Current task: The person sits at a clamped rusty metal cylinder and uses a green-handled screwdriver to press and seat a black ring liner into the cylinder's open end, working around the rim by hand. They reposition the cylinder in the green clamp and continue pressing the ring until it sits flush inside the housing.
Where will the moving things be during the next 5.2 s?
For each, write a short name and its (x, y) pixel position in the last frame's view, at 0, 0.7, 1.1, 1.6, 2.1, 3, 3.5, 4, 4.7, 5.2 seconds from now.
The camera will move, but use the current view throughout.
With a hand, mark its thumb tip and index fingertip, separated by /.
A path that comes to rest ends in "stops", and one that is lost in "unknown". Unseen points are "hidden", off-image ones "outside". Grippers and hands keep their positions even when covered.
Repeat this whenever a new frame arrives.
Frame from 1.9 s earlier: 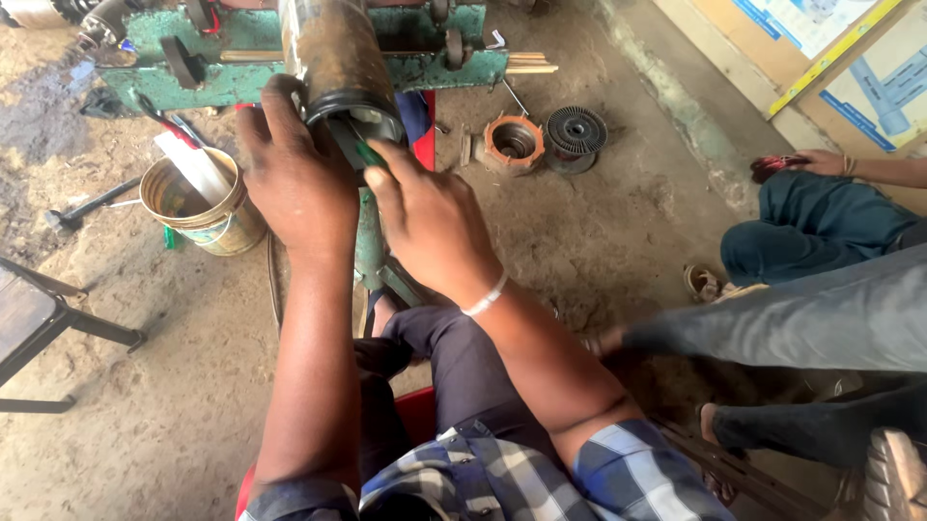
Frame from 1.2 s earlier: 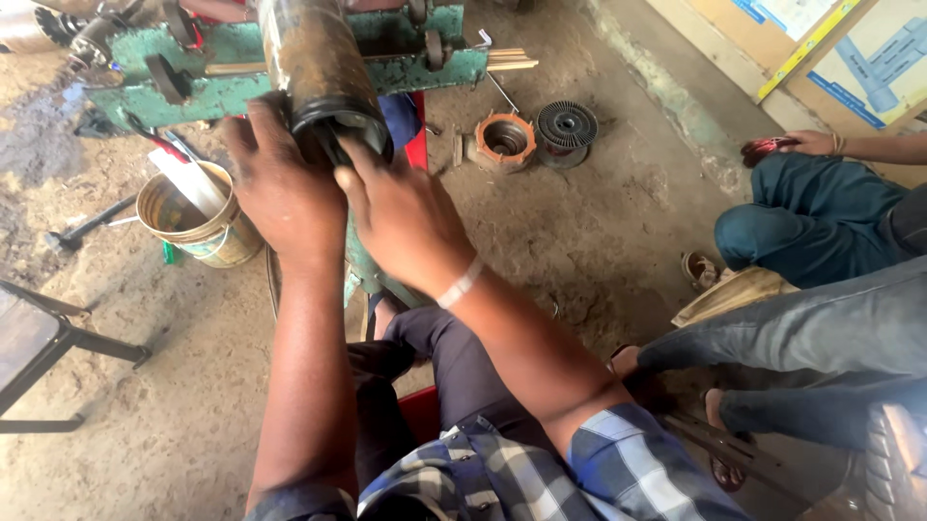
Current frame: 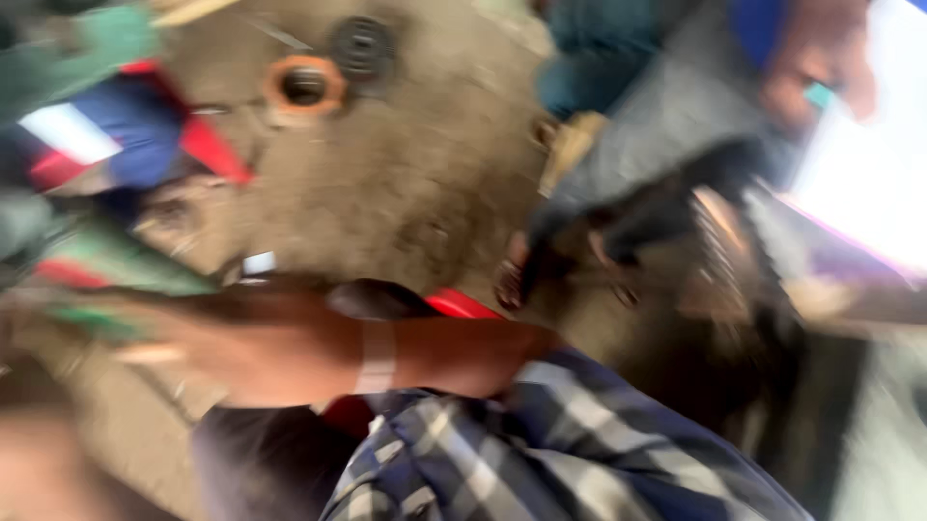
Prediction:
green-handled screwdriver: (84, 317) outside outside outside hidden hidden hidden hidden hidden hidden
left hand: (114, 343)/(61, 303) (46, 370)/outside (27, 301)/outside (9, 255)/outside (37, 185)/outside (30, 203)/outside (56, 202)/outside (8, 188)/outside (31, 180)/outside (31, 167)/(0, 154)
right hand: (213, 356)/(155, 292) outside outside outside outside outside outside outside outside outside

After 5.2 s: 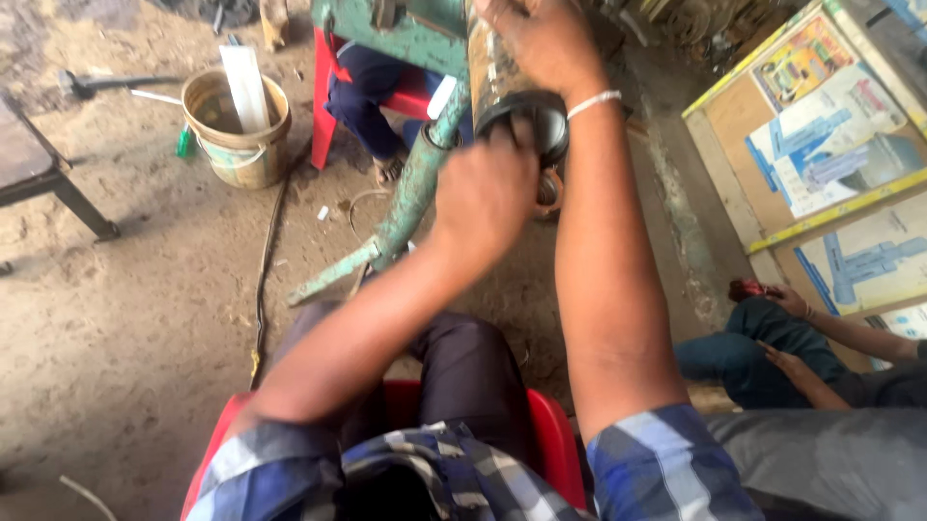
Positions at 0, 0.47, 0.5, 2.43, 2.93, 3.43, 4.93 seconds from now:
rusty metal cylinder with black rim: (507, 69) (510, 69) (510, 70) (522, 84) (506, 75) (514, 84) (520, 75)
left hand: (517, 152)/(509, 135) (533, 207)/(517, 172) (531, 227)/(516, 185) (493, 137)/(506, 36) (470, 206)/(488, 168) (470, 186)/(493, 148) (483, 201)/(502, 170)
right hand: (485, 5)/(490, 7) (486, 1)/(485, 7) outside/(482, 7) (557, 15)/(559, 41) (518, 191)/(531, 163) (512, 194)/(524, 170) (552, 229)/(545, 214)

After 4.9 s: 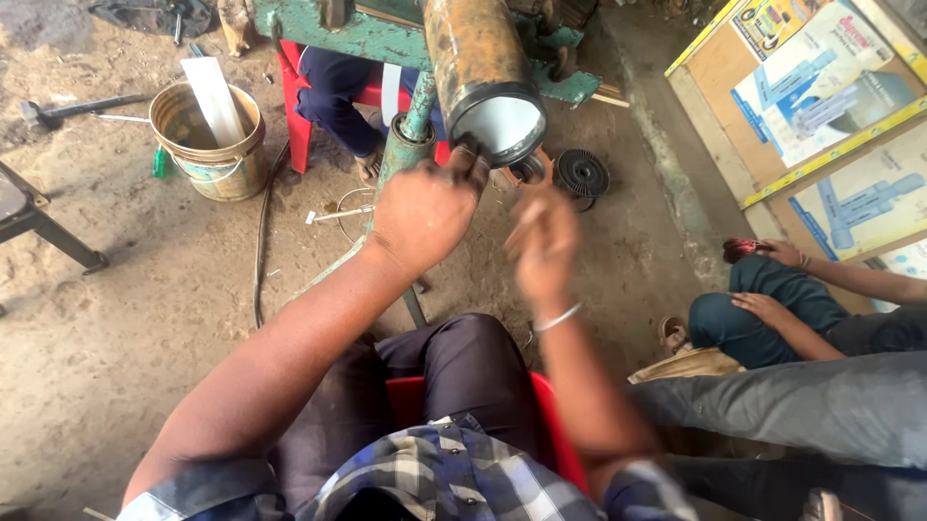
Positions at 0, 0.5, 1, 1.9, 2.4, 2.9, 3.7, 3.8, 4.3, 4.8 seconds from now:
green-handled screwdriver: hidden hidden hidden hidden (461, 359) (519, 317) (531, 156) (520, 155) (517, 140) (505, 142)
rusty metal cylinder with black rim: (478, 58) (483, 76) (483, 76) (483, 76) (469, 95) (459, 109) (472, 69) (472, 68) (479, 55) (477, 65)
left hand: (457, 194)/(474, 160) (471, 213)/(457, 151) (456, 190)/(446, 172) (483, 354)/(492, 317) (515, 116)/(580, 52) (406, 99)/(408, 91) (431, 106)/(450, 34) (430, 106)/(449, 33) (449, 107)/(466, 33) (458, 108)/(464, 36)
right hand: (532, 215)/(525, 199) (435, 347)/(434, 335) (425, 355)/(426, 347) (463, 363)/(468, 343) (470, 359)/(474, 331) (530, 321)/(536, 306) (524, 177)/(542, 158) (515, 178)/(532, 156) (502, 168)/(530, 130) (501, 173)/(519, 127)

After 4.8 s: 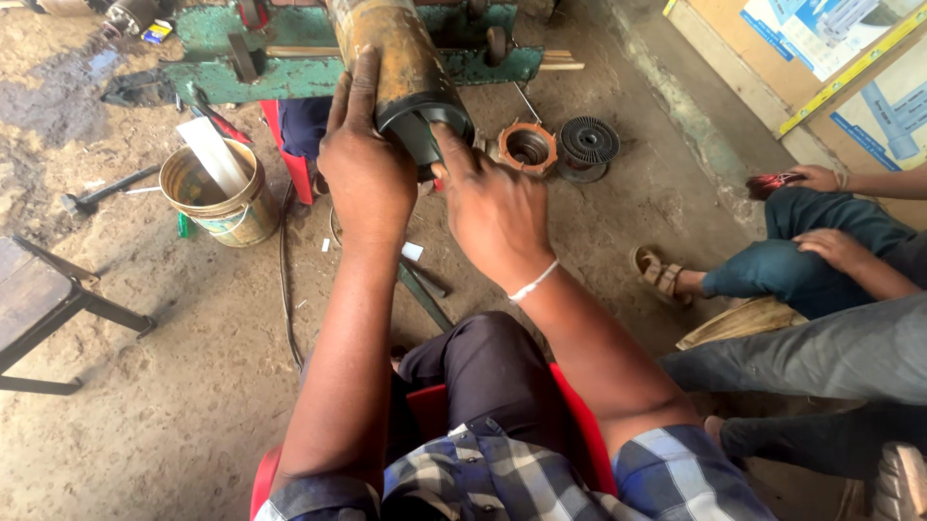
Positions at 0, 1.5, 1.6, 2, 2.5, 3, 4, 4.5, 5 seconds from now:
rusty metal cylinder with black rim: (397, 69) (391, 58) (390, 56) (393, 61) (391, 60) (388, 58) (385, 45) (385, 44) (388, 52)
left hand: (387, 119)/(366, 47) (375, 129)/(362, 48) (375, 128)/(362, 48) (384, 119)/(363, 47) (376, 123)/(364, 42) (374, 123)/(362, 45) (397, 109)/(358, 49) (401, 97)/(359, 40) (407, 104)/(366, 42)
right hand: (440, 175)/(445, 125) (446, 185)/(450, 135) (450, 185)/(451, 128) (445, 175)/(442, 120) (441, 179)/(443, 118) (443, 178)/(443, 119) (436, 177)/(425, 116) (425, 156)/(420, 124) (428, 163)/(422, 120)

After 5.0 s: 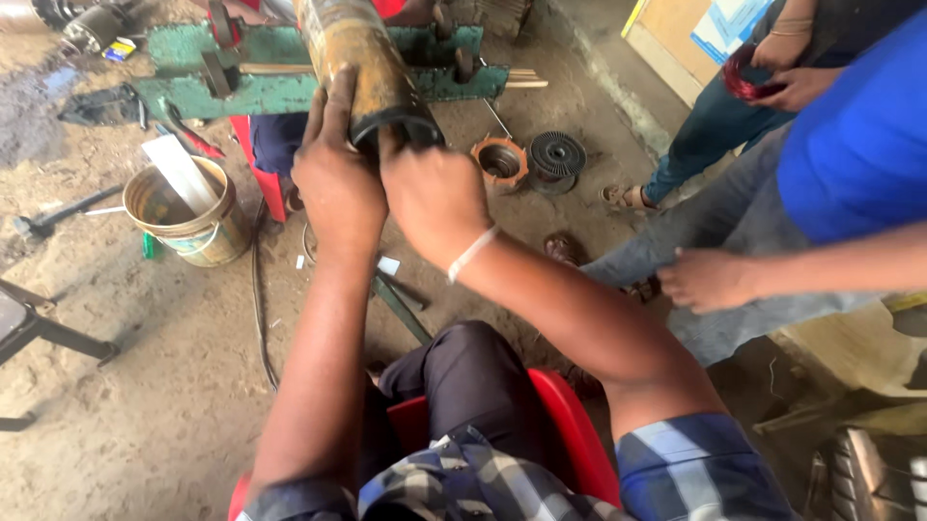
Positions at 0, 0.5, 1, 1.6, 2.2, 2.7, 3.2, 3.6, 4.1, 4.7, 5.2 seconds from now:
green-handled screwdriver: hidden hidden (452, 299) (478, 286) (518, 267) (433, 181) (427, 176) (429, 182) (430, 183) (423, 181) (433, 183)
rusty metal cylinder with black rim: (362, 72) (364, 77) (363, 60) (366, 59) (364, 50) (365, 65) (372, 71) (373, 73) stops
left hand: (382, 121)/(341, 63) (378, 126)/(345, 67) (356, 163)/(351, 66) (385, 185)/(372, 82) (353, 163)/(361, 70) (353, 155)/(359, 68) (360, 154)/(364, 69) (362, 160)/(364, 73) stops
right hand: (403, 177)/(396, 136) (408, 174)/(397, 121) (465, 307)/(457, 292) (419, 359)/(431, 359) (534, 282)/(537, 259) (446, 210)/(449, 181) (439, 211)/(433, 180) (441, 217)/(435, 187) (443, 221)/(437, 190) (434, 219)/(426, 181) (443, 217)/(443, 184)

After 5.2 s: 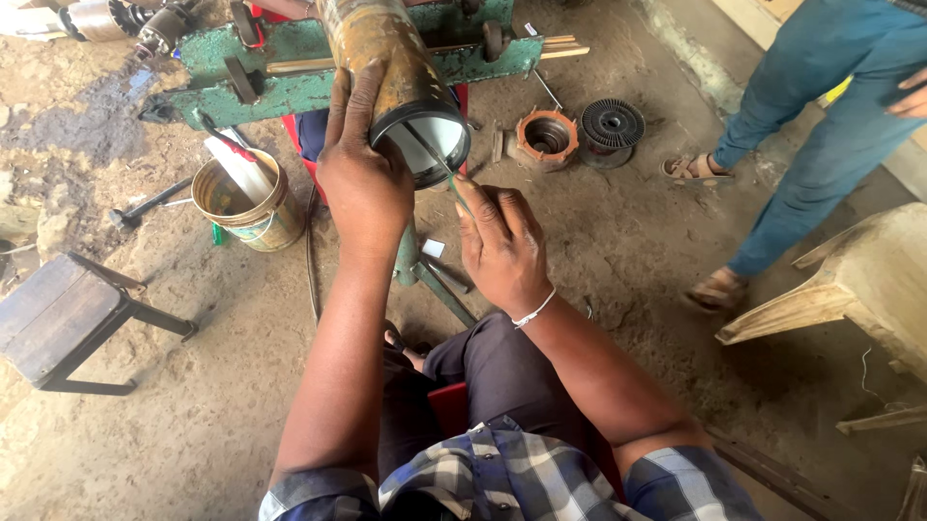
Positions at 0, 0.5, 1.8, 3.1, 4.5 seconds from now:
right hand: (463, 208)/(459, 175) (459, 207)/(455, 173) (453, 218)/(449, 185) (437, 222)/(450, 164) (432, 207)/(429, 150)

